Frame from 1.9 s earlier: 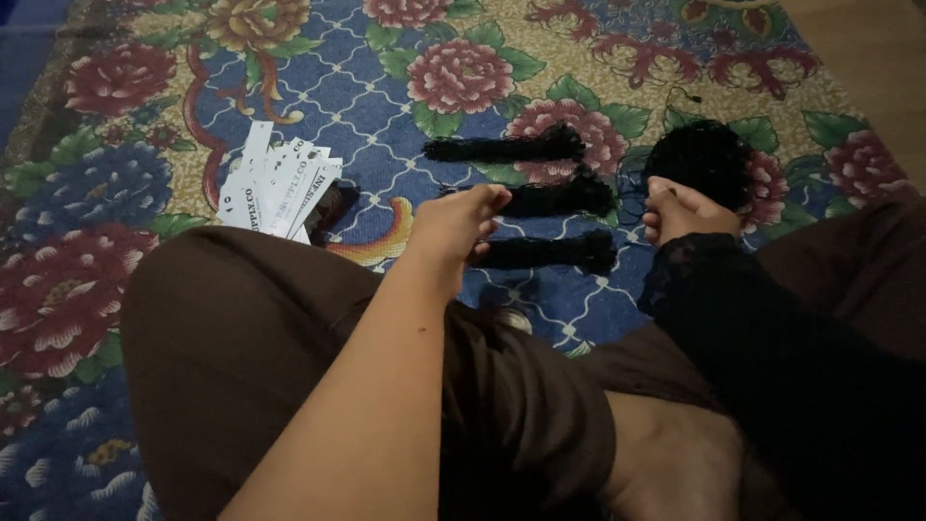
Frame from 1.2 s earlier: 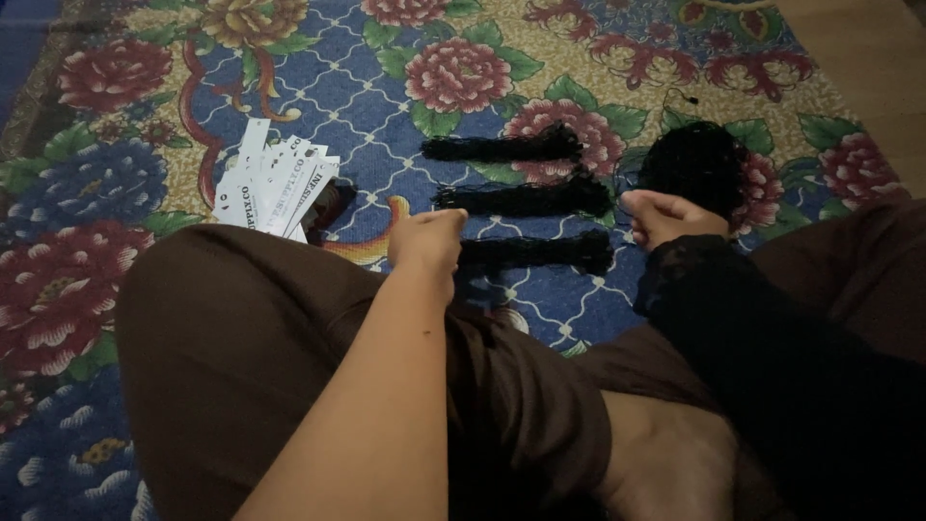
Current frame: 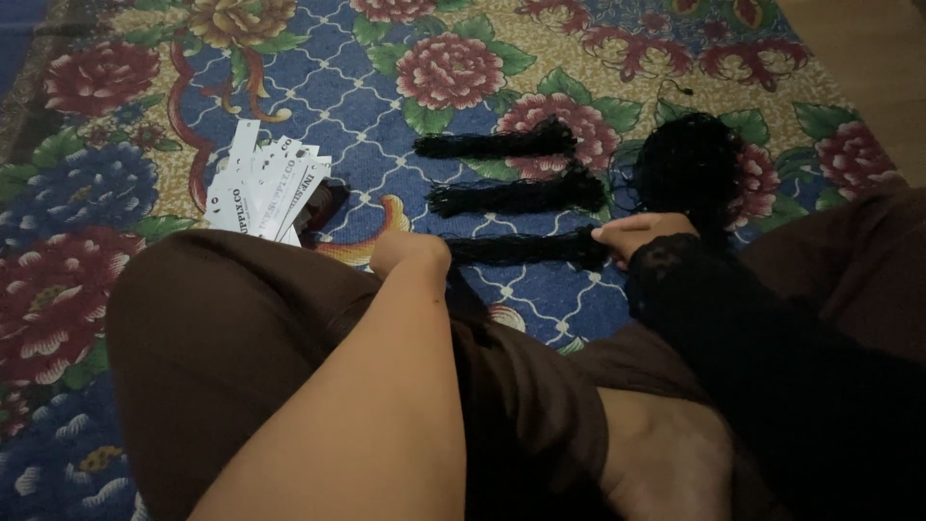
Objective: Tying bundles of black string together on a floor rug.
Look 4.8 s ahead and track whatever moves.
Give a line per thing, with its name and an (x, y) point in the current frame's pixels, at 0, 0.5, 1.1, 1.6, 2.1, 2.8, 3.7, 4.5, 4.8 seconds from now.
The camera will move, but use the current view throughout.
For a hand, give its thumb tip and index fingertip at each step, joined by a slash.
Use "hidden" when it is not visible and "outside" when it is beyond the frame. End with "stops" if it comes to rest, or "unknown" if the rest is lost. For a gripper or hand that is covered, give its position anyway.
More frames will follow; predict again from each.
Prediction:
thin black string: hidden hidden hidden hidden (665, 181) (548, 241) (544, 225) (564, 223) (546, 216)
left hand: (428, 261)/(404, 256) (431, 245)/(419, 252) (462, 228)/(462, 235) (462, 230)/(464, 234) (491, 233)/(491, 237) (541, 227)/(540, 231) (531, 215)/(537, 215) (529, 234)/(541, 248) (482, 215)/(491, 235)
right hand: (601, 239)/(610, 231) (632, 212)/(640, 210) (665, 225)/(659, 194) (651, 211)/(643, 216) (671, 178)/(671, 176) (559, 249)/(555, 243) (552, 243)/(554, 227) (596, 224)/(600, 220) (609, 219)/(615, 216)

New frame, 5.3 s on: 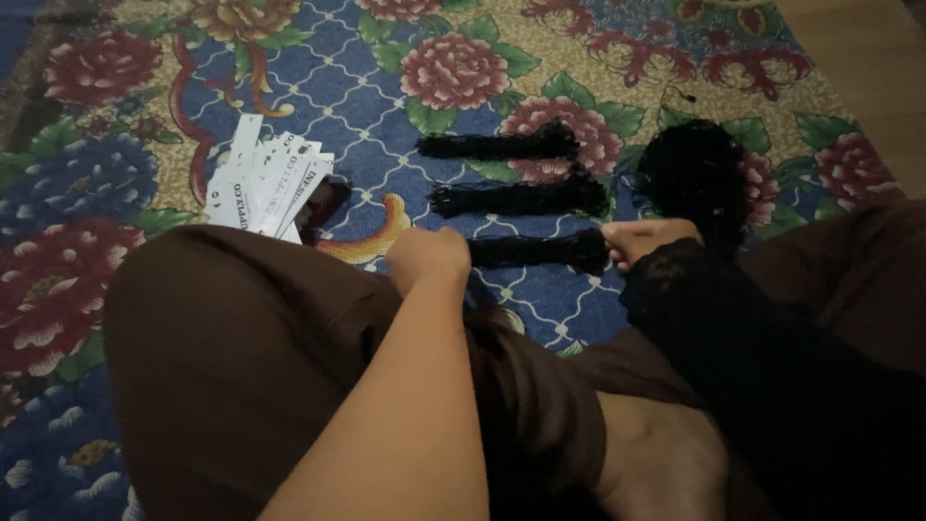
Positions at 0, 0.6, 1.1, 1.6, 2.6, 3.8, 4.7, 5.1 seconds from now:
left hand: (444, 236)/(432, 248) (445, 240)/(425, 249) (435, 230)/(396, 243) (448, 235)/(434, 238) (480, 274)/(481, 264) (490, 258)/(473, 243) (493, 250)/(479, 233) (493, 249)/(485, 239)
right hand: (611, 235)/(614, 232) (599, 238)/(606, 232) (667, 225)/(680, 234) (587, 231)/(616, 213) (582, 248)/(588, 244) (642, 218)/(641, 208) (656, 212)/(663, 205) (652, 234)/(652, 221)

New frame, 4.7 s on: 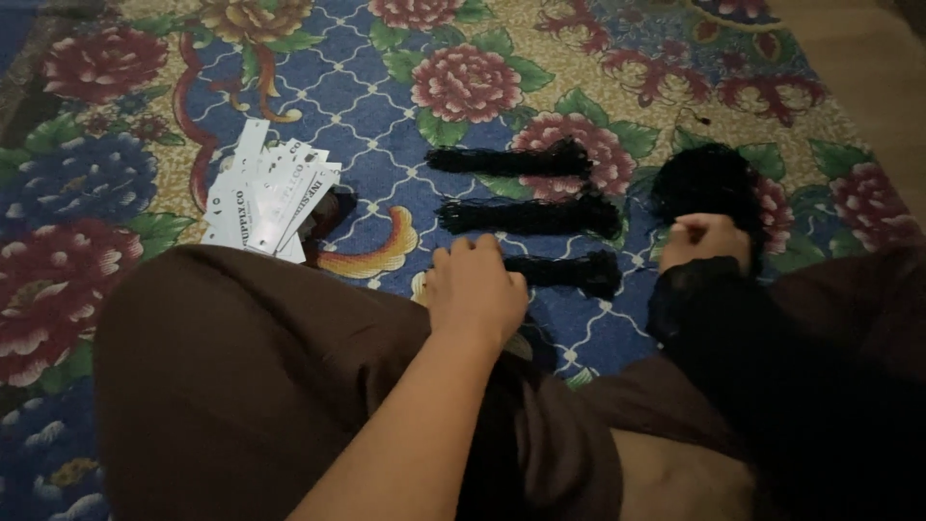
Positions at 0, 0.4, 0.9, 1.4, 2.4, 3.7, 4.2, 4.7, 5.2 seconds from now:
thin black string: hidden hidden hidden (688, 228) (589, 264) (590, 260) (581, 239) (551, 237) (539, 255)
left hand: (504, 276)/(489, 255) (504, 275)/(495, 262) (508, 272)/(501, 258) (509, 276)/(500, 257) (570, 250)/(577, 270) (580, 265)/(567, 254) (540, 216)/(523, 212) (475, 215)/(460, 219) (445, 253)/(444, 249)
right hand: (670, 237)/(677, 230) (665, 259)/(664, 245) (670, 249)/(665, 255) (694, 238)/(704, 245) (601, 268)/(597, 289) (607, 264)/(607, 267) (631, 258)/(633, 268) (637, 255)/(642, 263) (637, 256)/(634, 251)

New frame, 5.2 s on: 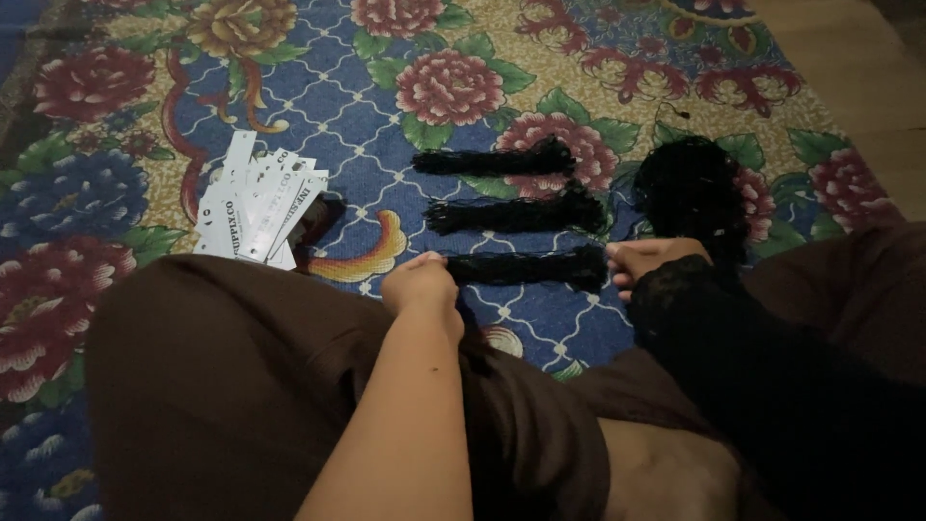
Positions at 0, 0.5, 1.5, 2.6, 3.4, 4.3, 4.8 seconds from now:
thin black string: hidden hidden hidden (568, 245) (562, 229) (534, 238) (520, 259)
left hand: (433, 257)/(432, 253) (432, 261)/(432, 264) (442, 250)/(425, 250) (567, 259)/(556, 248) (512, 221)/(533, 233) (438, 248)/(451, 251) (432, 262)/(428, 272)
right hand: (621, 252)/(618, 247) (604, 263)/(610, 257) (611, 244)/(605, 238) (576, 244)/(582, 230) (606, 229)/(605, 224) (611, 239)/(608, 223) (599, 260)/(599, 246)

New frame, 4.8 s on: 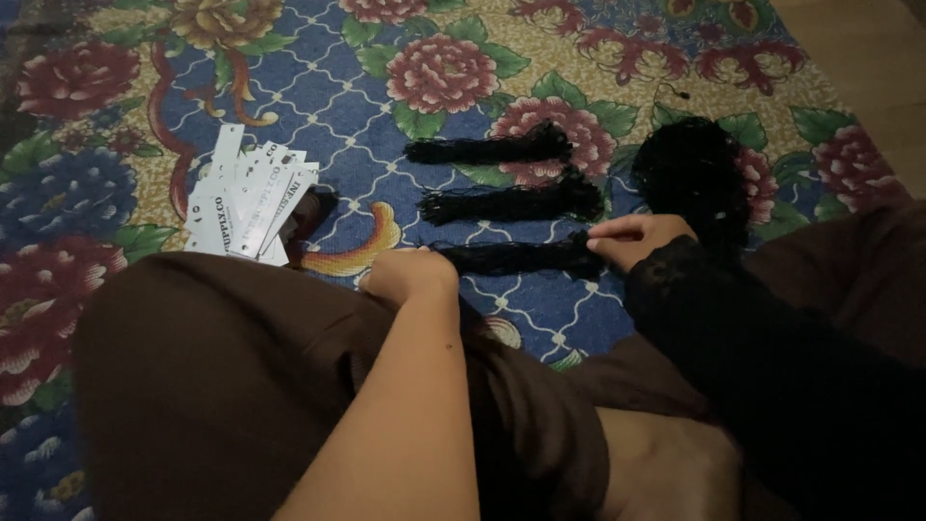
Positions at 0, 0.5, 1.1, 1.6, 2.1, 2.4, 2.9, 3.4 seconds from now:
thin black string: hidden hidden hidden (621, 200) (584, 208) (562, 227) (597, 213) (599, 214)
left hand: (427, 254)/(423, 265) (431, 246)/(400, 252) (430, 239)/(398, 245) (434, 242)/(397, 245) (542, 230)/(536, 192) (557, 245)/(559, 231) (550, 207)/(562, 211) (534, 207)/(547, 214)
right hand: (595, 248)/(594, 233) (619, 229)/(609, 223) (610, 224)/(606, 217) (624, 203)/(620, 207) (594, 212)/(597, 202) (569, 221)/(573, 218) (651, 210)/(635, 203) (655, 216)/(661, 192)

